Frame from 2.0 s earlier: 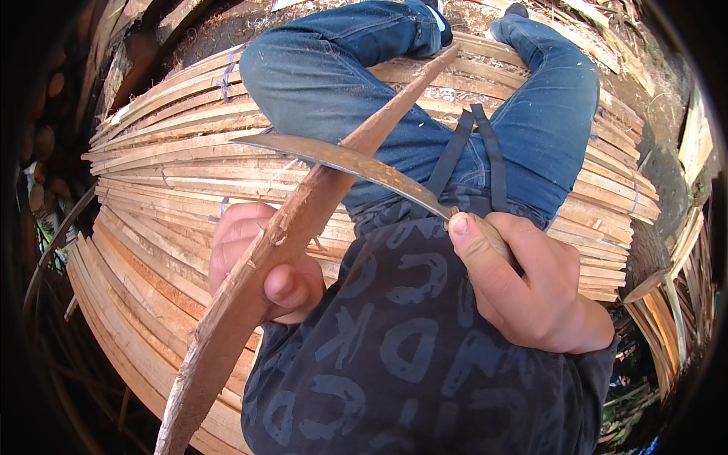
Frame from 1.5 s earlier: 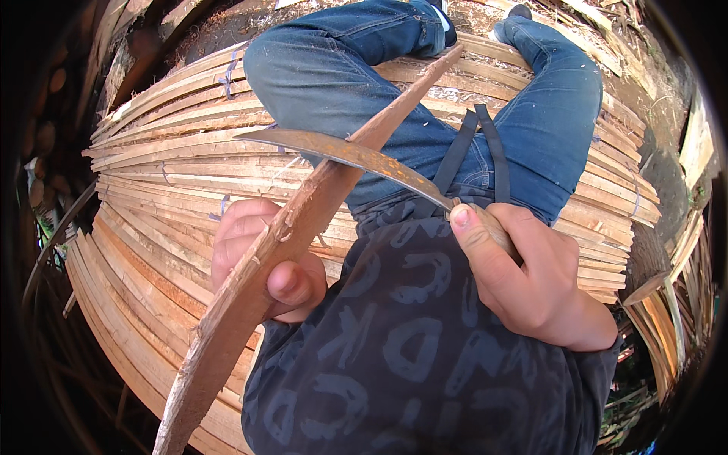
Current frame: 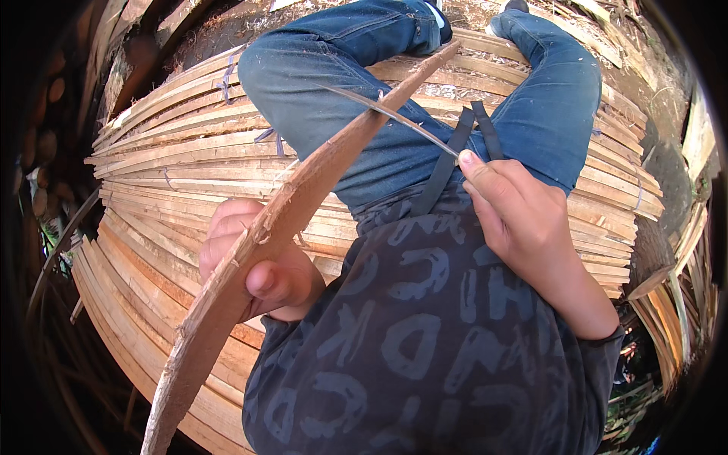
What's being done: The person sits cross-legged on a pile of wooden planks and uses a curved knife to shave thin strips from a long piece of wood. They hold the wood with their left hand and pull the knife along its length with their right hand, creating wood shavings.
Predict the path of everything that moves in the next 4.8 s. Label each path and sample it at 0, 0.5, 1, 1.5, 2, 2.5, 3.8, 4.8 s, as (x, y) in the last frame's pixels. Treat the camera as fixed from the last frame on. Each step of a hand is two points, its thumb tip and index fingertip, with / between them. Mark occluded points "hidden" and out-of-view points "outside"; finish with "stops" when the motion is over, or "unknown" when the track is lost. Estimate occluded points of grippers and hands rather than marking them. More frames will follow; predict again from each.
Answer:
long tapered wooden board: (273, 225) (271, 228) (263, 223) (255, 215) (263, 226) (257, 222) (247, 210) (247, 210)
curved knife with wooden handle: (421, 131) (420, 135) (390, 172) (418, 129) (406, 144) (380, 172) (382, 162) (394, 123)
left hand: (258, 285)/(253, 236) (254, 287)/(244, 236) (243, 280)/(234, 236) (224, 272)/(219, 228) (249, 286)/(242, 233) (237, 273)/(231, 226) (217, 262)/(198, 214) (210, 259)/(185, 215)
right hand: (478, 188)/(460, 155) (476, 185)/(460, 153) (469, 217)/(450, 187) (484, 190)/(462, 158) (476, 203)/(455, 169) (460, 221)/(440, 194) (454, 209)/(435, 183) (465, 179)/(436, 147)

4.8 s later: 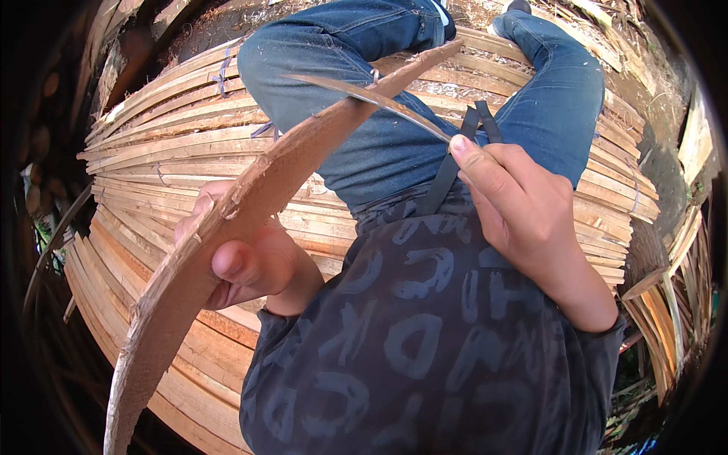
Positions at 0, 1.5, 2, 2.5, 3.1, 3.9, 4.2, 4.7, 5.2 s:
long tapered wooden board: (249, 205) (253, 197) (260, 205) (251, 200) (250, 200) (251, 201) (251, 202) (242, 186) (246, 189)
curved knife with wooden handle: (407, 114) (395, 127) (391, 126) (377, 132) (380, 117) (391, 117) (388, 118) (373, 128) (427, 95)
left hand: (210, 261)/(179, 210) (191, 240)/(139, 238) (192, 246)/(156, 230) (197, 239)/(162, 215) (194, 239)/(140, 230) (196, 240)/(161, 216) (190, 241)/(153, 221) (187, 222)/(115, 249) (182, 235)/(131, 230)
right hand: (478, 176)/(453, 141) (459, 186)/(436, 151) (457, 185)/(432, 150) (449, 194)/(425, 160) (450, 187)/(421, 153) (461, 189)/(431, 157) (467, 180)/(434, 147) (463, 206)/(442, 172) (484, 171)/(461, 123)

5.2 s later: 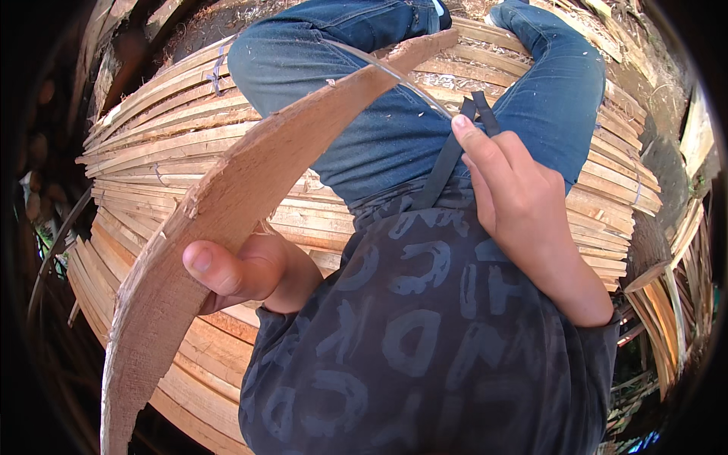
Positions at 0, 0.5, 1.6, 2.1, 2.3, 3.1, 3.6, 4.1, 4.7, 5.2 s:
long tapered wooden board: (235, 196) (232, 191) (246, 193) (243, 196) (232, 187) (237, 193) (235, 188) (237, 186) (226, 167) (224, 165)
curved knife with wooden handle: (419, 91) (387, 102) (439, 83) (401, 108) (372, 109) (386, 109) (392, 106) (430, 78) (393, 91) (403, 87)
left hand: (173, 245)/(127, 240) (181, 250)/(129, 241) (186, 245)/(124, 253) (180, 246)/(129, 250) (176, 244)/(135, 232) (178, 245)/(134, 232) (178, 244)/(133, 232) (183, 250)/(136, 232) (171, 229)/(128, 225) (173, 216)/(128, 222)
right hand: (480, 168)/(454, 119) (462, 173)/(428, 140) (490, 139)/(467, 107) (463, 164)/(433, 129) (450, 179)/(415, 145) (455, 166)/(419, 135) (461, 164)/(425, 129) (485, 138)/(461, 104) (459, 164)/(424, 124) (472, 159)/(436, 119)

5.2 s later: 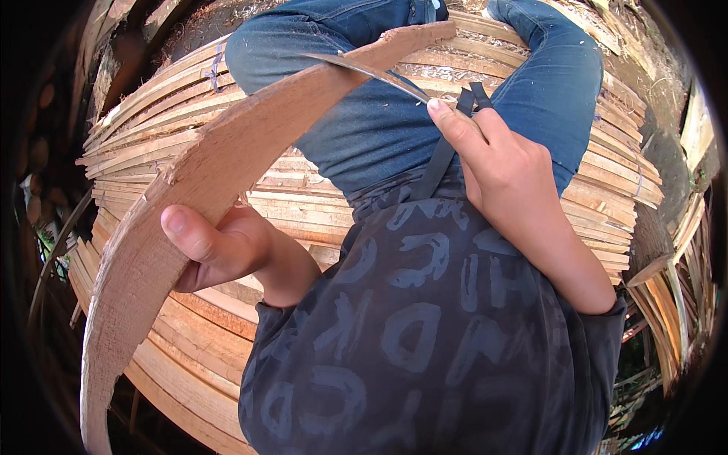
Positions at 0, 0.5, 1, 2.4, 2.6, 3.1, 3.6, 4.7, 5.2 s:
long tapered wooden board: (221, 160) (223, 160) (230, 168) (226, 171) (226, 176) (225, 171) (223, 168) stops
curved knife with wooden handle: (397, 83) (383, 74) (413, 61) (390, 85) (380, 94) (366, 96) (347, 104) (376, 98) (375, 103)
left hand: (170, 210)/(127, 218) (168, 220)/(128, 220) (172, 224)/(130, 224) (169, 223)/(119, 235) (168, 224)/(124, 223) (164, 216)/(128, 212) (159, 214)/(124, 209) (157, 234)/(108, 219) (169, 241)/(128, 200)
right hand: (469, 154)/(431, 113) (455, 148)/(416, 106) (478, 124)/(445, 82) (457, 138)/(425, 103) (457, 167)/(418, 124) (445, 168)/(410, 127) (430, 171)/(395, 137) (457, 177)/(435, 126) (451, 177)/(418, 133)

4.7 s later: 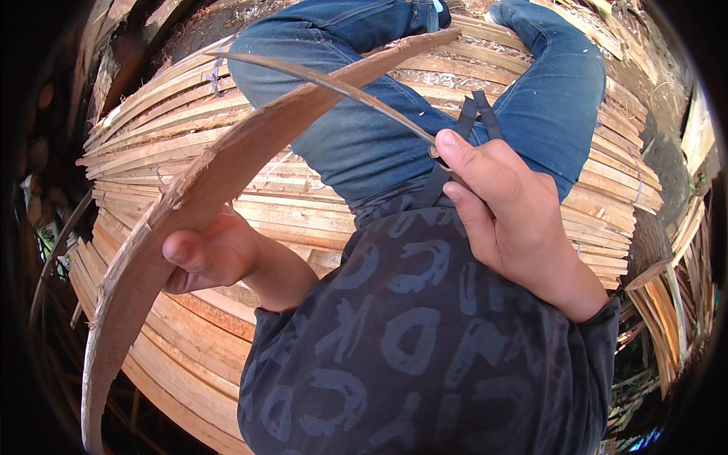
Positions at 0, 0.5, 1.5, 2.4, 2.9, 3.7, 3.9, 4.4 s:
long tapered wooden board: (223, 167) (226, 175) (225, 218) (205, 217) (256, 238) (197, 105) (201, 108) (377, 74)
curved knife with wooden handle: (381, 107) (380, 112) (326, 185) (397, 129) (485, 122) (525, 47) (538, 31) (668, 139)
left hand: (163, 248)/(112, 230) (176, 257)/(132, 212) (214, 258)/(183, 200) (236, 206)/(191, 198) (263, 270)/(244, 221) (128, 174)/(130, 142) (133, 189)/(122, 156) (300, 98)/(325, 70)
right hand: (460, 186)/(440, 139) (454, 186)/(423, 144) (449, 227)/(412, 219) (447, 189)/(419, 150) (497, 151)/(497, 113) (505, 95)/(506, 108) (509, 60)/(497, 67) (643, 111)/(635, 111)

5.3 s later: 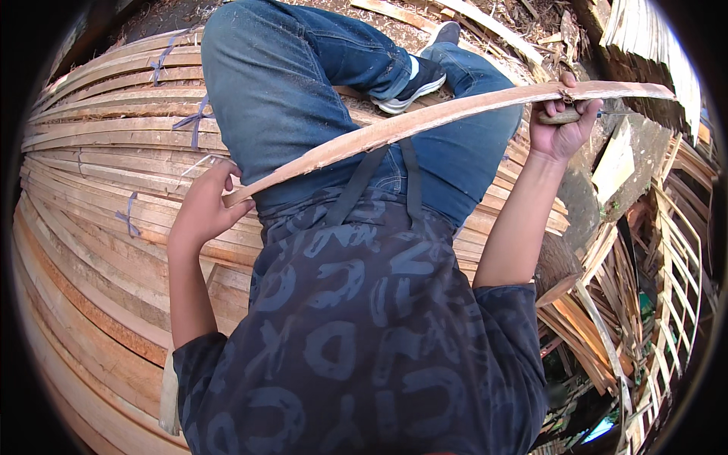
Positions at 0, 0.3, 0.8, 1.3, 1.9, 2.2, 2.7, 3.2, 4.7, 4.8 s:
long tapered wooden board: (455, 109) (420, 91) (426, 96) (421, 94) (417, 99) (409, 86) (418, 91) (406, 87) (400, 94) (400, 96)
curved knife with wooden handle: (596, 114) (568, 69) (455, 114) (433, 126) (434, 126) (456, 99) (440, 112) (472, 95) (459, 96) (450, 98)
left hand: (247, 204)/(235, 173) (241, 195)/(233, 192) (247, 191)/(237, 192) (249, 188)/(239, 191) (244, 188)/(231, 194) (246, 187)/(234, 194) (244, 186)/(231, 192) stops
right hand: (603, 106)/(583, 113) (541, 61)/(532, 66) (446, 142)/(455, 136) (438, 150)/(452, 146) (437, 144)/(459, 156) (459, 122)/(477, 139) (444, 134)/(465, 149) (475, 111)/(494, 132) (457, 125)/(474, 126) (450, 128)/(467, 127)

